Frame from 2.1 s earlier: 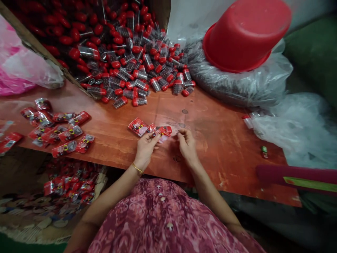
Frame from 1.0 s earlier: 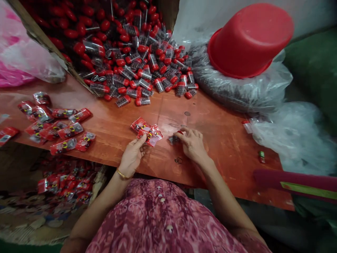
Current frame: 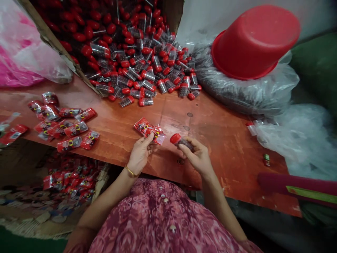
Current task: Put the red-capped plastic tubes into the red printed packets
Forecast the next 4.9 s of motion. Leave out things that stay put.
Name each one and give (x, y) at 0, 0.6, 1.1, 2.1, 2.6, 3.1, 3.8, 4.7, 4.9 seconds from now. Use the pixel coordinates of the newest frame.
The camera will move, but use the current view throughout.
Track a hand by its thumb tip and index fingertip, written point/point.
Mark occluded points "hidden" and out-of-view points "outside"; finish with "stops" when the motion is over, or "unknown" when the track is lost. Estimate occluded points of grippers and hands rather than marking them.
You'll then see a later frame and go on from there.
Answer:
red-capped plastic tube: (181, 143) (177, 148) (178, 150) (174, 148) (170, 146) (165, 141) hidden hidden hidden
left hand: (156, 133)/(154, 138) (163, 136)/(160, 139) (161, 136)/(159, 137) (169, 144)/(167, 143) (169, 144)/(167, 143) (170, 145)/(171, 148) (96, 133)/(107, 129) (148, 131)/(149, 127) (150, 134)/(149, 126)
right hand: (179, 143)/(177, 141) (174, 152)/(173, 150) (174, 153)/(173, 151) (173, 149)/(171, 147) (168, 148)/(167, 148) (168, 147)/(169, 147) (172, 84)/(179, 78) (158, 130)/(155, 136) (152, 128)/(154, 137)

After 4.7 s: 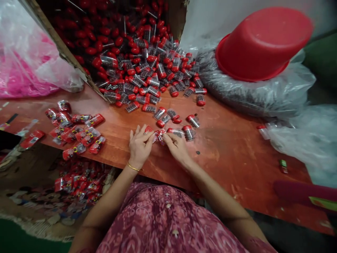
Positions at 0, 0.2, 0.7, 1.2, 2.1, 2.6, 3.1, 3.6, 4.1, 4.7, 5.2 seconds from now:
red printed packet: hidden (159, 129) (158, 135) (161, 138) (162, 139) (158, 136) (156, 136) (155, 137) (114, 136) stops
red-capped plastic tube: (175, 132) (175, 132) (175, 132) (182, 138) (176, 148) (170, 145) (167, 143) (161, 141) hidden hidden hidden
red-capped plastic tube: (189, 133) (189, 133) (189, 133) (189, 133) (189, 133) (189, 133) (189, 133) (189, 133) (186, 135) (185, 139) (187, 139)
left hand: (154, 136)/(155, 132) (156, 138)/(155, 130) (160, 138)/(156, 142) (156, 135)/(153, 139) (161, 138)/(160, 141) (164, 137)/(163, 139) (167, 140)/(166, 139) (164, 140)/(165, 145) (116, 129)/(127, 132) (152, 134)/(153, 133) (166, 140)/(166, 141)
right hand: (164, 135)/(161, 140) (159, 132)/(160, 142) (167, 137)/(163, 141) (180, 141)/(181, 138) (178, 156)/(174, 146) (172, 150)/(172, 139) (167, 148)/(166, 136) (160, 146)/(166, 147) (184, 135)/(185, 130) (178, 139)/(178, 135) (173, 136)/(174, 146)

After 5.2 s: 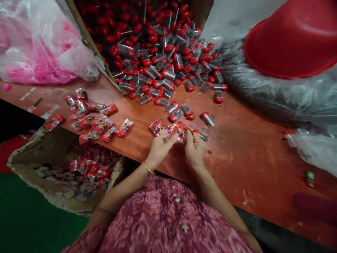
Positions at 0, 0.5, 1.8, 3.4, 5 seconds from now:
red printed packet: (179, 131) (173, 130) (177, 134) (178, 134) (156, 133)
red-capped plastic tube: (200, 135) (202, 134) (190, 152) (185, 146) hidden
left hand: (178, 135)/(177, 136) (173, 127)/(168, 131) (177, 132)/(174, 137) (183, 144)/(178, 136) (168, 140)/(167, 139)
right hand: (186, 131)/(185, 141) (197, 136)/(202, 130) (194, 149)/(188, 151) (190, 148)/(184, 146) (168, 146)/(169, 144)

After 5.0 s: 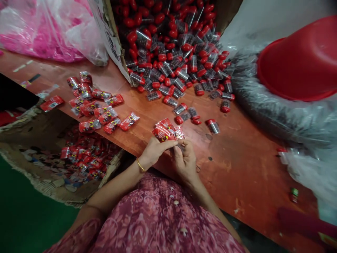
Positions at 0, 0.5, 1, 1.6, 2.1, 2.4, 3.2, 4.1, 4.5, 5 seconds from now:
red printed packet: (164, 132) (164, 136) (137, 147) (132, 146) (120, 137) (123, 137) hidden hidden hidden hidden
bunch of filled red packets: (99, 114) (99, 114) (99, 114) (99, 114) (99, 114) (99, 114) (103, 116) (69, 151) hidden hidden
left hand: (178, 141)/(176, 139) (175, 143)/(175, 143) (142, 152)/(137, 159) (135, 152)/(129, 160) (118, 142)/(117, 140) (119, 143)/(119, 139) (104, 118)/(99, 106) (81, 162)/(78, 167) (107, 136)/(106, 133) (173, 131)/(169, 123)
right hand: (176, 147)/(176, 145) (170, 150)/(175, 146) (120, 132)/(127, 119) (127, 126)/(122, 126) (128, 126)/(127, 122) (127, 127)/(125, 124) (108, 133)/(113, 99) (76, 157)/(78, 156) (186, 118)/(185, 101) (184, 115)/(186, 116)

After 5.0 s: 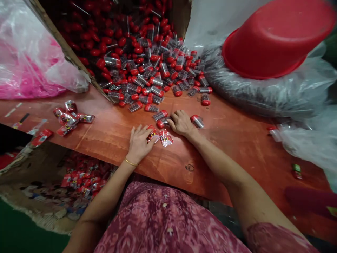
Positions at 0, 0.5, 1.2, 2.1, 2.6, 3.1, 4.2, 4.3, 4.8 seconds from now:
red printed packet: hidden hidden hidden (155, 128) (155, 130) (157, 138) (164, 139) (164, 139) (161, 135)
red-capped plastic tube: (175, 121) (175, 121) (175, 121) (175, 121) (175, 121) (177, 126) (178, 152) (178, 151) (176, 148)
left hand: (157, 137)/(153, 131) (151, 136)/(153, 134) (147, 134)/(148, 130) (149, 135)/(145, 125) (155, 139)/(156, 139) (156, 136)/(153, 138) (162, 138)/(161, 142) (163, 138)/(161, 143) (169, 143)/(165, 141)
right hand: (166, 119)/(170, 119) (169, 119)/(170, 114) (153, 134)/(153, 138) (162, 127)/(159, 132) (162, 133)/(160, 137) (178, 125)/(172, 123) (178, 159)/(177, 146) (178, 157)/(176, 146) (173, 153)/(172, 142)

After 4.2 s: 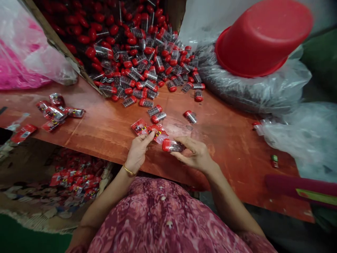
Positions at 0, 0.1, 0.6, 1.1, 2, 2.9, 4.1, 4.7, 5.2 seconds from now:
red printed packet: (159, 134) (158, 134) (156, 130) (157, 130) (139, 130) (83, 132) stops
red-capped plastic tube: (173, 146) (172, 145) (170, 142) (168, 139) hidden hidden hidden hidden hidden
red-capped plastic tube: (190, 117) (190, 117) (190, 117) (190, 117) (190, 117) (183, 126) (188, 126) (186, 128) (177, 143)
left hand: (157, 132)/(156, 137) (158, 132)/(155, 138) (164, 137)/(160, 135) (162, 134)/(164, 137) (145, 132)/(145, 137) (146, 128)/(143, 127) (162, 132)/(160, 134) (162, 129)/(159, 132) (162, 129)/(159, 132)
right hand: (173, 152)/(171, 141) (172, 151)/(170, 140) (167, 147)/(167, 137) (165, 143)/(167, 132) (140, 138)/(148, 143) (177, 134)/(177, 128) (163, 133)/(159, 138) (186, 132)/(190, 129) (181, 150)/(182, 140)

